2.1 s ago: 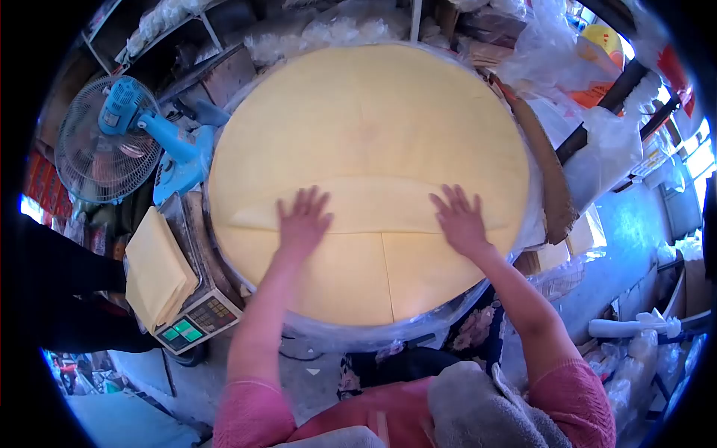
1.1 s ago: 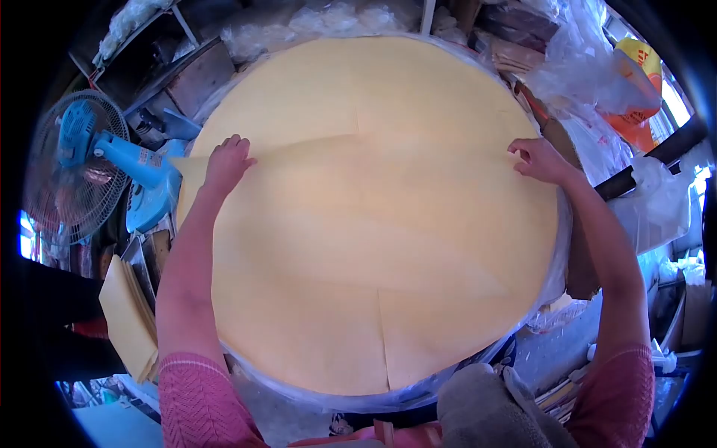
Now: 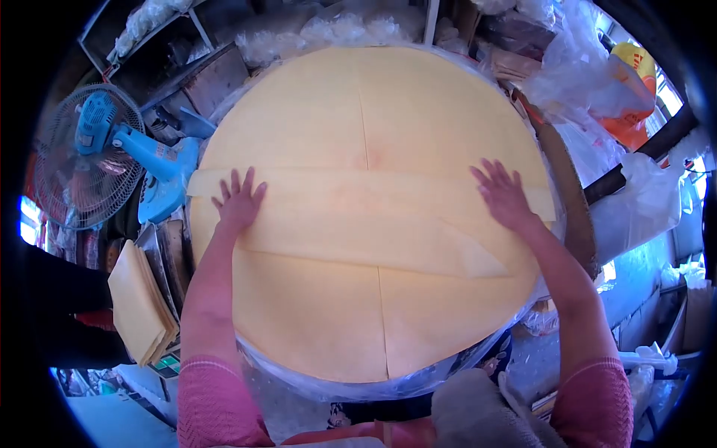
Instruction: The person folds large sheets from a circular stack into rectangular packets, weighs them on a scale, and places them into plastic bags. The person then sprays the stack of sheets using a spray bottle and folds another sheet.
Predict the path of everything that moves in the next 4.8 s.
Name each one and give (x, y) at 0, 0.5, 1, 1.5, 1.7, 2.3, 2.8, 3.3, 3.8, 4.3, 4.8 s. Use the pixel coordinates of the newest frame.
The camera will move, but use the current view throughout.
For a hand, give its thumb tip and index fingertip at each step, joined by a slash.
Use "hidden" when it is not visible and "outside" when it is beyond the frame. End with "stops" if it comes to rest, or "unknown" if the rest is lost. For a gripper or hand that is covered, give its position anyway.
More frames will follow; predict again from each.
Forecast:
pale yellow sheet: (367, 220) (395, 223) (389, 256) (397, 253) (393, 250) (389, 243) (384, 224) (399, 253) (396, 258) (392, 259) (391, 311)
left hand: (268, 190)/(253, 170) (326, 229)/(338, 206) (360, 330)/(364, 319) (359, 312)/(347, 312) (357, 312)/(347, 313) (396, 310)/(379, 275) (343, 174)/(332, 171) (323, 218)/(338, 200) (386, 308)/(367, 272) (367, 334)/(374, 302) (333, 363)/(349, 337)
right hand: (483, 190)/(477, 170) (500, 278)/(505, 282) (462, 322)/(438, 306) (444, 263)/(455, 256) (432, 253)/(442, 258) (415, 252)/(423, 222) (411, 166)/(418, 159) (441, 179)/(442, 170) (432, 266)/(445, 239) (448, 288)/(429, 266) (446, 339)/(427, 328)

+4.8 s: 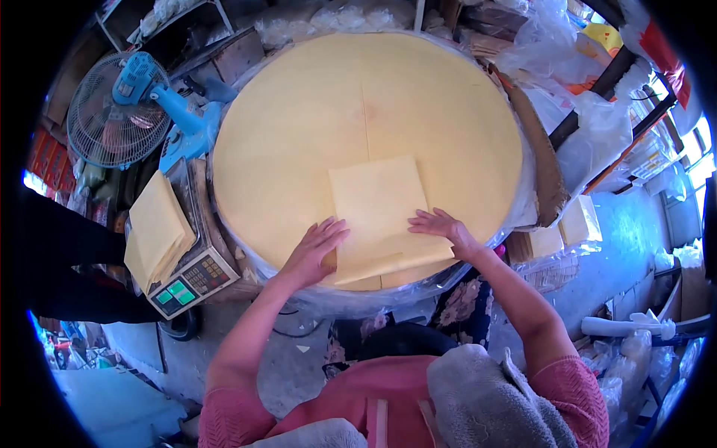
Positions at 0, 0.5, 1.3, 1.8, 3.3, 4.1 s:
pale yellow sheet: (383, 218) (376, 188) (370, 188) (329, 210) (153, 223) (153, 223)
pale yellow sheet: (286, 157) (286, 157) (286, 157) (286, 157) (286, 157) (297, 166)
left hand: (332, 264)/(348, 231) (340, 208)/(328, 199) (366, 197)/(347, 173) (316, 237)/(274, 225) (309, 315)/(318, 299) (317, 270)/(310, 253)
right hand: (432, 244)/(414, 229) (408, 184)/(423, 181) (388, 190)/(383, 162) (359, 210)/(366, 198) (350, 294)/(345, 263) (317, 251)/(320, 243)

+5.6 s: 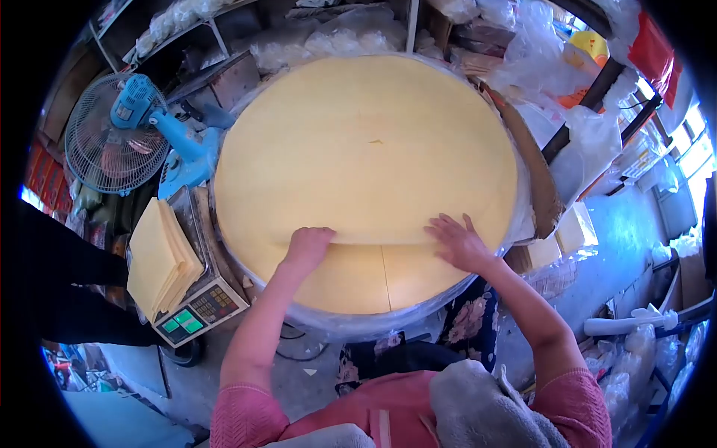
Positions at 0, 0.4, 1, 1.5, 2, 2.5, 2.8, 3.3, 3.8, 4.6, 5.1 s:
pale yellow sheet: (364, 190) (367, 188) (369, 184) (374, 206) (375, 207) (371, 201) (373, 202) (372, 203) (391, 200) (391, 199) (388, 207)
left hand: (319, 249)/(329, 237) (340, 203)/(333, 179) (298, 200)/(283, 183) (290, 177)/(288, 156) (283, 157)/(281, 145) (294, 171)/(302, 152) (342, 179)/(340, 156) (283, 173)/(266, 160) (344, 208)/(356, 191) (361, 248)/(352, 256) (362, 248)/(353, 258)
right hand: (441, 254)/(433, 233) (439, 196)/(450, 195) (453, 197)/(451, 179) (473, 171)/(470, 150) (492, 154)/(490, 145) (495, 183)/(473, 168) (440, 171)/(425, 153) (476, 172)/(471, 157) (470, 241)/(473, 248) (434, 221)/(446, 213) (424, 210)/(433, 214)

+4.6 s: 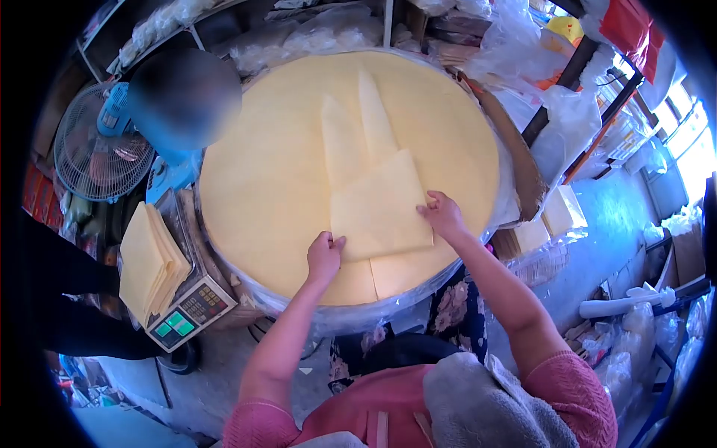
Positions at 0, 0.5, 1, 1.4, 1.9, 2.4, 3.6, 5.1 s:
pale yellow sheet: (373, 190) (372, 198) (369, 191) (367, 179) (365, 176) (376, 190) (385, 229) (385, 231)
left hand: (343, 239)/(335, 247) (345, 239)/(336, 249) (378, 231)/(370, 203) (355, 197)/(345, 177) (326, 143)/(324, 142) (354, 208)/(347, 186) (344, 267)/(350, 247) (371, 231)/(353, 215)
right hand: (415, 208)/(427, 200) (404, 198)/(415, 202) (394, 198)/(400, 177) (392, 137)/(400, 128) (391, 134)/(391, 128) (407, 185)/(416, 170) (423, 243)/(413, 231) (450, 223)/(451, 216)

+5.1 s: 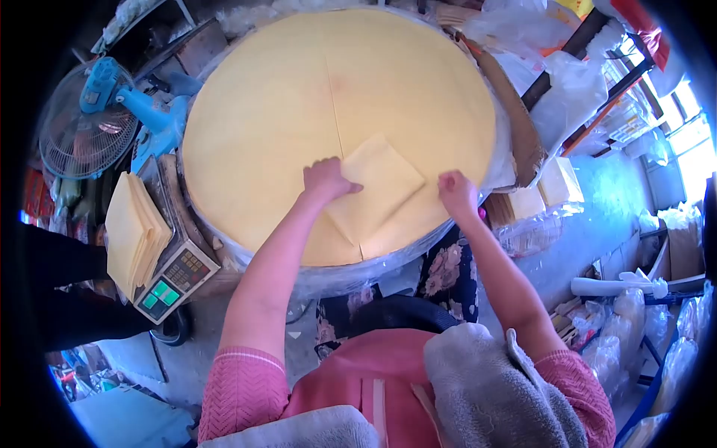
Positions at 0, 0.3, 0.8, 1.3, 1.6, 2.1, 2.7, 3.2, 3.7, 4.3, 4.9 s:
pale yellow sheet: (372, 188) (361, 196) (305, 193) (116, 225) (119, 225) stops
pale yellow sheet: (260, 134) (260, 134) (260, 134) (260, 134) (260, 134) (260, 134) (260, 134) (260, 148) (292, 112) (272, 2) (349, 124)
left hand: (357, 188)/(339, 171) (344, 205)/(340, 189) (287, 224)/(278, 218) (111, 244)/(104, 235) (114, 241)/(111, 236) (246, 266)/(245, 254) (294, 292)/(297, 281) (268, 263)/(264, 251) (295, 236)/(286, 212) (319, 210)/(303, 181) (260, 195)/(266, 179)
right hand: (441, 183)/(443, 175) (412, 199)/(413, 186) (394, 161)/(387, 163) (416, 207)/(418, 197) (420, 209)/(420, 201) (327, 253)/(320, 239) (314, 264)/(313, 255) (310, 215)/(315, 207) (322, 116)/(334, 110) outside (493, 146)/(475, 123)

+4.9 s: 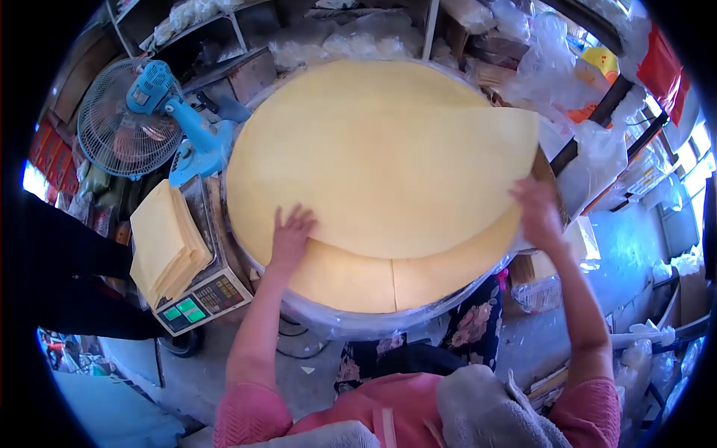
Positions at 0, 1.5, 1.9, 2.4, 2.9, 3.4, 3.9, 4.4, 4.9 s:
pale yellow sheet: (392, 179) (385, 189) (386, 194) (385, 190) (384, 192) (383, 197) (404, 177) (411, 199) (413, 199)
left hand: (305, 237)/(312, 222) (290, 161)/(291, 142) (309, 142)/(312, 125) (295, 146)/(301, 142) (354, 175)/(351, 154) (317, 173)/(312, 152) (358, 188)/(365, 173) (380, 263)/(394, 249) (386, 243)/(377, 243)
right hand: (525, 214)/(511, 193) (475, 163)/(473, 143) (488, 155)/(490, 146) (505, 174)/(486, 158) (503, 183)/(483, 168) (459, 174)/(452, 159) (500, 209)/(506, 209) (463, 249)/(441, 234) (454, 227)/(463, 218)

